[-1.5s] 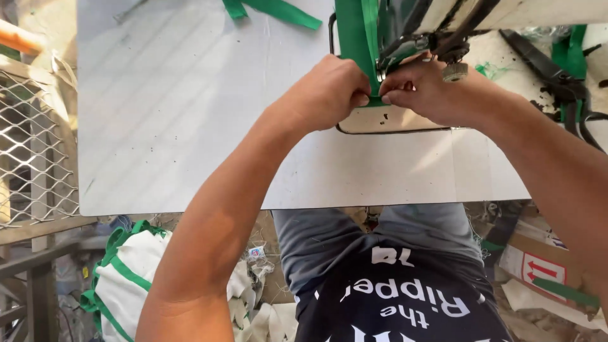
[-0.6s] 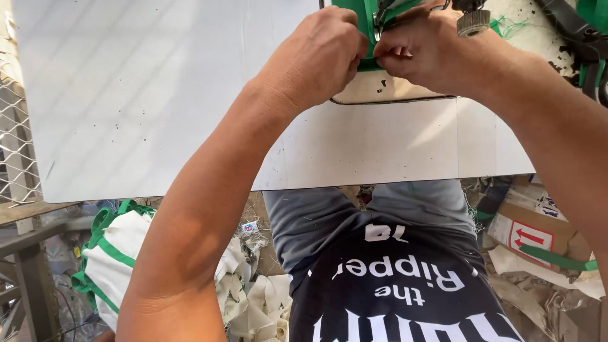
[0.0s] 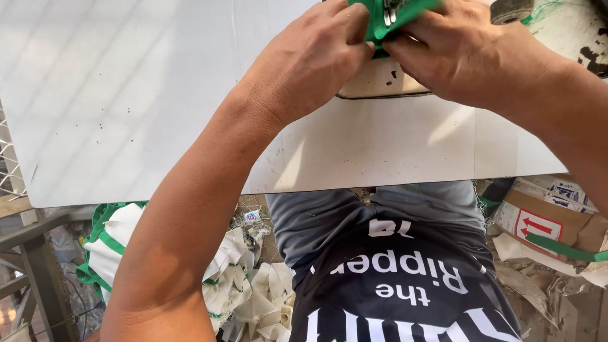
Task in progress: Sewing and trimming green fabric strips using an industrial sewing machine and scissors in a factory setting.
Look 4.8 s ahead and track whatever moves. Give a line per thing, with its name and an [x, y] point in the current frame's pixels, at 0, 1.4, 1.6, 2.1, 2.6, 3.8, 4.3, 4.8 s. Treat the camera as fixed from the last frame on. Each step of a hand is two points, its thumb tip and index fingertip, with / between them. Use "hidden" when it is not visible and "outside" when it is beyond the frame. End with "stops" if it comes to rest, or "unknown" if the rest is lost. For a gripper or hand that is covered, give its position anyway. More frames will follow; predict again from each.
green fabric strip with zipper: [375, 21] [381, 19] [386, 22] [381, 22] [379, 41] [391, 6] [384, 9] [378, 6]
left hand: [351, 44]/[344, 61] [370, 41]/[367, 44] [369, 51]/[370, 45] [372, 49]/[359, 64] [368, 72]/[359, 99] [359, 89]/[388, 60] [358, 87]/[404, 58] [360, 85]/[391, 63]
right hand: [417, 28]/[408, 45] [394, 47]/[399, 45] [401, 53]/[414, 31] [421, 42]/[418, 52] [412, 71]/[417, 81] [411, 106]/[405, 87] [404, 116]/[393, 93] [404, 132]/[397, 114]

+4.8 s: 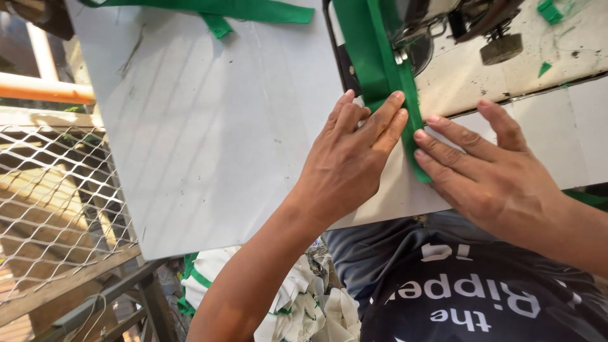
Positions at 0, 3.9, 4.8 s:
green fabric strip with zipper: [378, 66] [335, 71] [301, 63]
left hand: [376, 135]/[401, 110] [514, 81]/[403, 52] [434, 126]/[406, 87]
right hand: [431, 168]/[418, 154] outside [416, 141]/[382, 66]

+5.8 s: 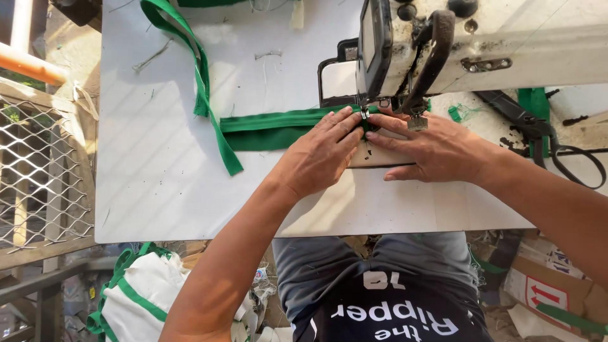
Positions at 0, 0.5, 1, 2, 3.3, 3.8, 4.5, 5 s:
green fabric strip with zipper: [283, 129] [285, 123] [288, 119] [284, 109] [262, 153] [276, 179] [302, 182] [290, 164]
black scissors: [530, 125] [530, 125] [530, 125] [530, 125] [511, 109] [373, 168] [332, 183] [393, 198]
left hand: [358, 149]/[368, 128] [361, 144]/[364, 122] [358, 143]/[363, 125] [362, 129]/[368, 110] [273, 118]/[264, 115] [270, 157]/[270, 148] [269, 159]/[274, 152] [269, 181]/[268, 175]
right hand: [388, 181]/[366, 136] [384, 167]/[363, 128] [388, 163]/[371, 130] [422, 142]/[433, 142] [509, 96]/[519, 116] [347, 172]/[385, 171] [310, 184]/[349, 191] [376, 199]/[393, 215]

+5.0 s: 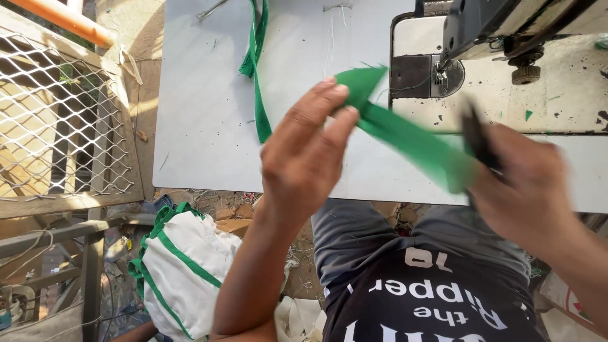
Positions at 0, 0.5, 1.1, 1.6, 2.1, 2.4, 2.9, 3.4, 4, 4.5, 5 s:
green fabric strip with zipper: [371, 109] [354, 130] [349, 132] [378, 165] [358, 151] [359, 144] [379, 158] [325, 101] [341, 105] stops
black scissors: [486, 152] [461, 189] [456, 184] [537, 108] [531, 109] [579, 125] stops
left hand: [355, 121]/[355, 112] [391, 169]/[395, 181] [383, 169]/[391, 179] [356, 119]/[343, 102] [308, 90]/[305, 67] [370, 132]/[363, 92] [368, 189]/[351, 171] [351, 129]/[351, 110] outside outside outside
right hand: [454, 158]/[469, 178] [432, 205]/[484, 197] [427, 192]/[474, 199] [511, 115]/[530, 103] [480, 139]/[503, 115] [375, 244]/[365, 177] [420, 180]/[394, 164] [447, 137]/[444, 123] [374, 130]/[371, 121] stops

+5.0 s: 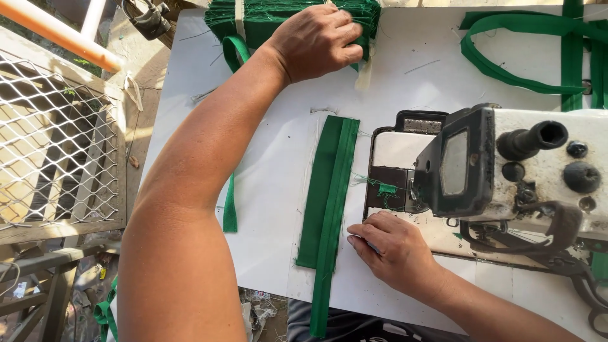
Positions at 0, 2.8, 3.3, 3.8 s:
plain green fabric strip: hidden [383, 296] [382, 300] [370, 285]
left hand: [346, 30]/[339, 52] [439, 268]/[430, 225] [437, 268]/[432, 227] [415, 275]/[419, 254]

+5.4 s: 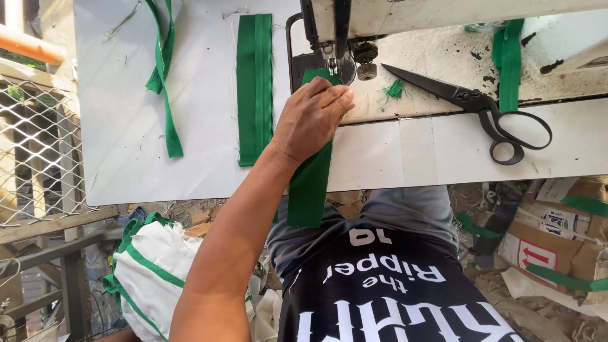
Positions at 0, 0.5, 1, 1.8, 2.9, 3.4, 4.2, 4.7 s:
plain green fabric strip: [313, 157] [313, 156] [307, 166] [302, 150] [303, 154] [308, 148] [308, 146] [333, 145]
left hand: [350, 102]/[353, 95] [358, 129]/[362, 121] [351, 129]/[358, 127] [322, 87]/[334, 72] [322, 80]/[317, 80] [335, 60]/[326, 63] [321, 67]/[322, 67] [331, 114]/[330, 93]

